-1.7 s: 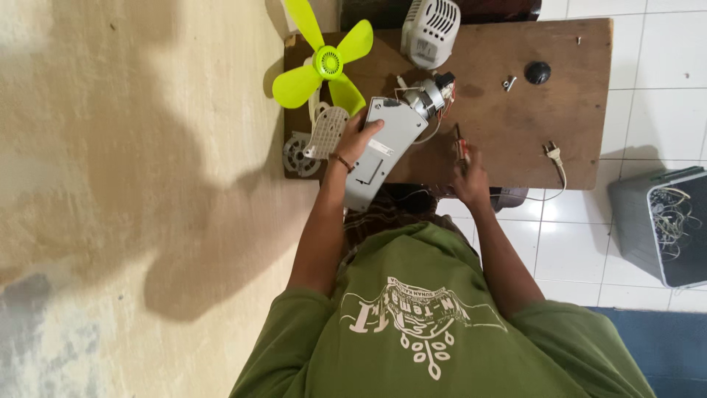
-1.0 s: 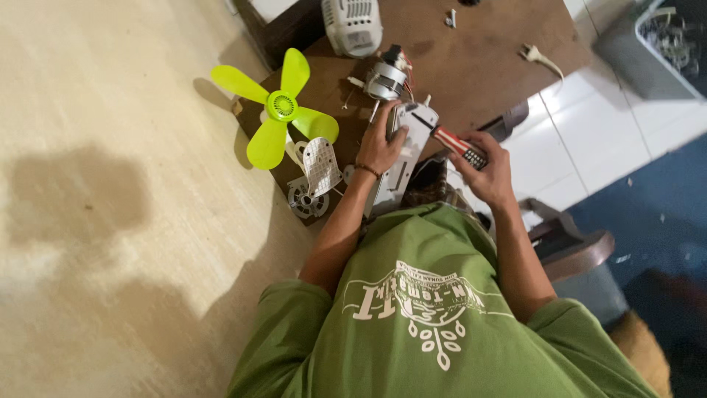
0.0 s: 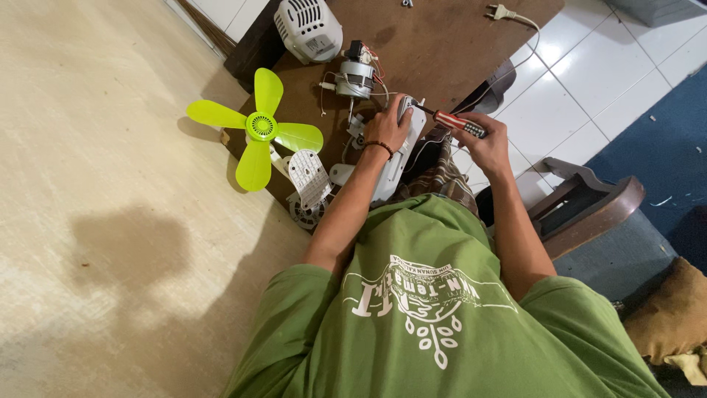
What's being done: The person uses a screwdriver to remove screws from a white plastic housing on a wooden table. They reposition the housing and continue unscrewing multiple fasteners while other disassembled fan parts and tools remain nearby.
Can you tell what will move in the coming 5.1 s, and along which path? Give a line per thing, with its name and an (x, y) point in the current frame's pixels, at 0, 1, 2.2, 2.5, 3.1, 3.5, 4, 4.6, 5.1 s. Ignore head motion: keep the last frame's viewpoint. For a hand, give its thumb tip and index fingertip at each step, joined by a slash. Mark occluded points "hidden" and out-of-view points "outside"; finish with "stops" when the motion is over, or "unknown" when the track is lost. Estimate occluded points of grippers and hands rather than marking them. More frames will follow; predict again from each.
stars-and-stripes screwdriver: (452, 119) (448, 112) (450, 108) (446, 105) stops
right hand: (453, 131)/(457, 119) (450, 122)/(453, 107) (458, 115)/(465, 96) (456, 108)/(467, 90) (453, 105)/(468, 79) (457, 101)/(471, 77) (454, 100)/(464, 82) (452, 89)/(465, 71) (451, 104)/(465, 87)

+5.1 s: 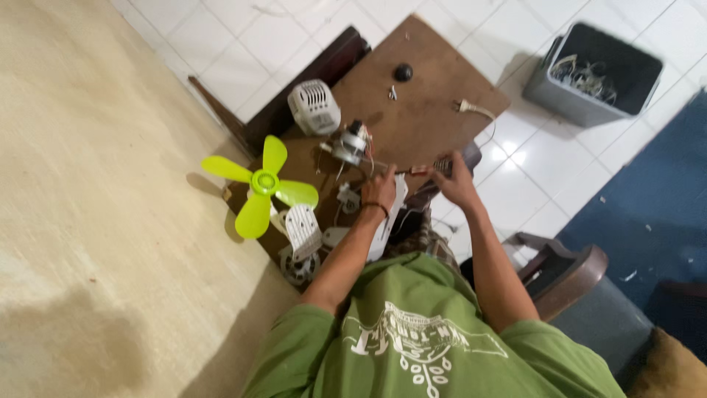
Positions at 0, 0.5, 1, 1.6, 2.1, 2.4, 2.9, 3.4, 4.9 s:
right hand: (431, 169)/(442, 156) (430, 170)/(439, 159) (441, 169)/(448, 166) (438, 170)/(444, 167) (440, 169)/(447, 166) (438, 169)/(444, 165) (432, 169)/(441, 162) (432, 170)/(439, 164) (434, 167)/(440, 180)

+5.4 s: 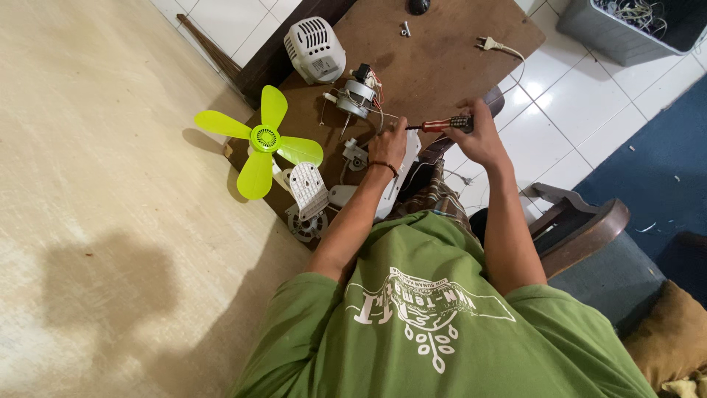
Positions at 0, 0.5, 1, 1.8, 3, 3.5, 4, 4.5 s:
left hand: (403, 130)/(400, 124) (402, 132)/(401, 123) (402, 132)/(401, 124) (399, 132)/(400, 126) (399, 133)/(393, 110) (401, 141)/(391, 109) (400, 139)/(385, 108) (399, 140)/(385, 111)
right hand: (447, 129)/(459, 106) (449, 131)/(458, 109) (448, 122)/(457, 115) (440, 134)/(456, 117) (440, 133)/(454, 113) (441, 137)/(457, 130) (441, 129)/(453, 111) (433, 135)/(447, 122)

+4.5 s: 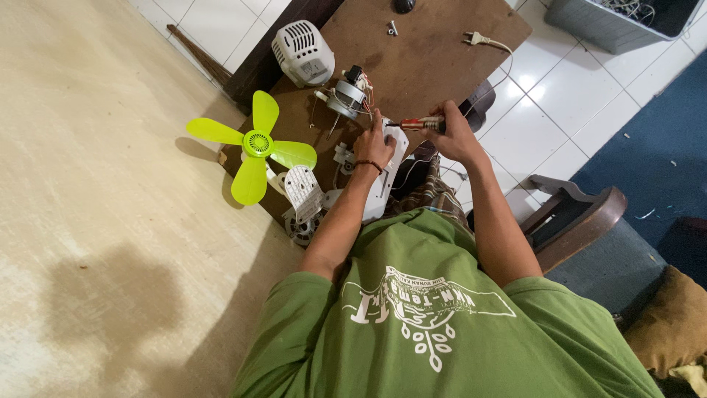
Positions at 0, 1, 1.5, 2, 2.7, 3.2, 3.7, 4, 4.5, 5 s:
left hand: (390, 138)/(374, 110) (385, 130)/(381, 117) (386, 134)/(378, 115) (385, 135)/(379, 118) (386, 119)/(383, 123) (384, 119)/(383, 120) (393, 152)/(389, 127) stops
right hand: (422, 131)/(435, 117) (419, 123)/(436, 101) (419, 123)/(435, 109) (416, 127)/(437, 115) (416, 131)/(426, 117) (415, 135)/(423, 119) (422, 138)/(429, 125) (422, 128)/(433, 136) (430, 142)/(432, 129) (422, 128)/(428, 134)

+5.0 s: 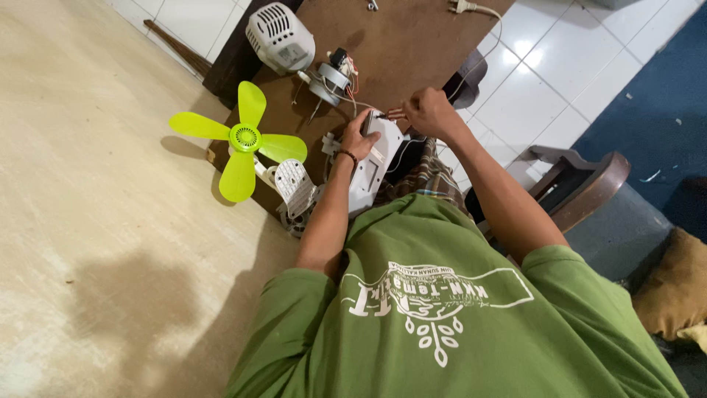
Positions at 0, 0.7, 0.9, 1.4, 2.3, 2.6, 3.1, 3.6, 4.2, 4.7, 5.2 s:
white plastic fan housing: (370, 164) (377, 156) (376, 158) (369, 161) (367, 166) (365, 150) (353, 148) (356, 146) (363, 152) (373, 149) (377, 145)
stars-and-stripes screwdriver: (400, 113) (447, 101) (446, 93) (385, 111) (371, 126) (393, 89) (395, 89) (398, 83) (397, 88) (398, 86) (410, 118)
left hand: (380, 134)/(372, 108) (385, 121)/(378, 118) (384, 126)/(382, 111) (366, 142)/(356, 128) (357, 151)/(352, 128) (339, 184)/(318, 165) (306, 173)/(312, 193) (306, 173)/(318, 187) (319, 158)/(291, 145) (379, 111)/(370, 101) (379, 107)/(372, 91)
right hand: (406, 103)/(413, 109) (448, 116)/(446, 99) (434, 115)/(444, 95) (377, 139)/(382, 112) (372, 149)/(382, 136) (387, 113)/(400, 105) (390, 103)/(402, 109) (394, 100)/(396, 99) (392, 104)/(397, 102) (396, 103)/(398, 78) (416, 127)/(420, 112)

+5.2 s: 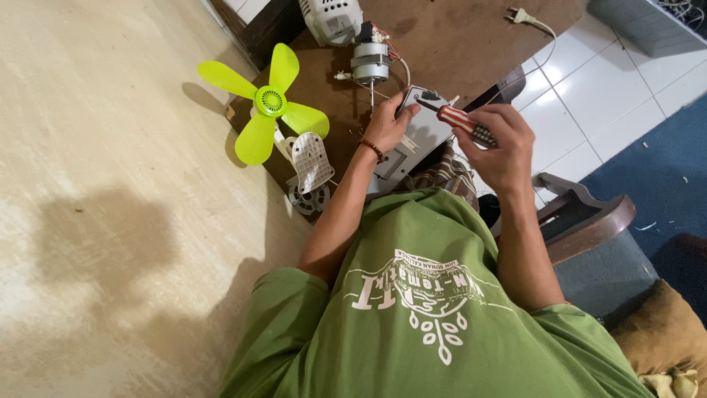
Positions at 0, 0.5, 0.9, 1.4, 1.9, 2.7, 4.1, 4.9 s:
white plastic fan housing: (407, 142) (406, 142) (406, 142) (404, 148) (401, 150) (398, 115) (398, 106) (395, 106)
stars-and-stripes screwdriver: (455, 118) (451, 118) (445, 115) (426, 122) (439, 134) (441, 89) (440, 75) (436, 79)
left hand: (420, 103)/(414, 87) (419, 105)/(411, 87) (419, 104)/(408, 86) (415, 104)/(407, 89) (420, 116)/(404, 95) (403, 90)/(397, 59) (398, 72)/(394, 45) (392, 67)/(390, 47)
right hand: (458, 128)/(468, 114) (454, 128)/(463, 115) (449, 124)/(458, 116) (427, 144)/(438, 125) (439, 148)/(450, 130) (441, 104)/(465, 80) (451, 84)/(468, 66) (452, 77)/(461, 85)

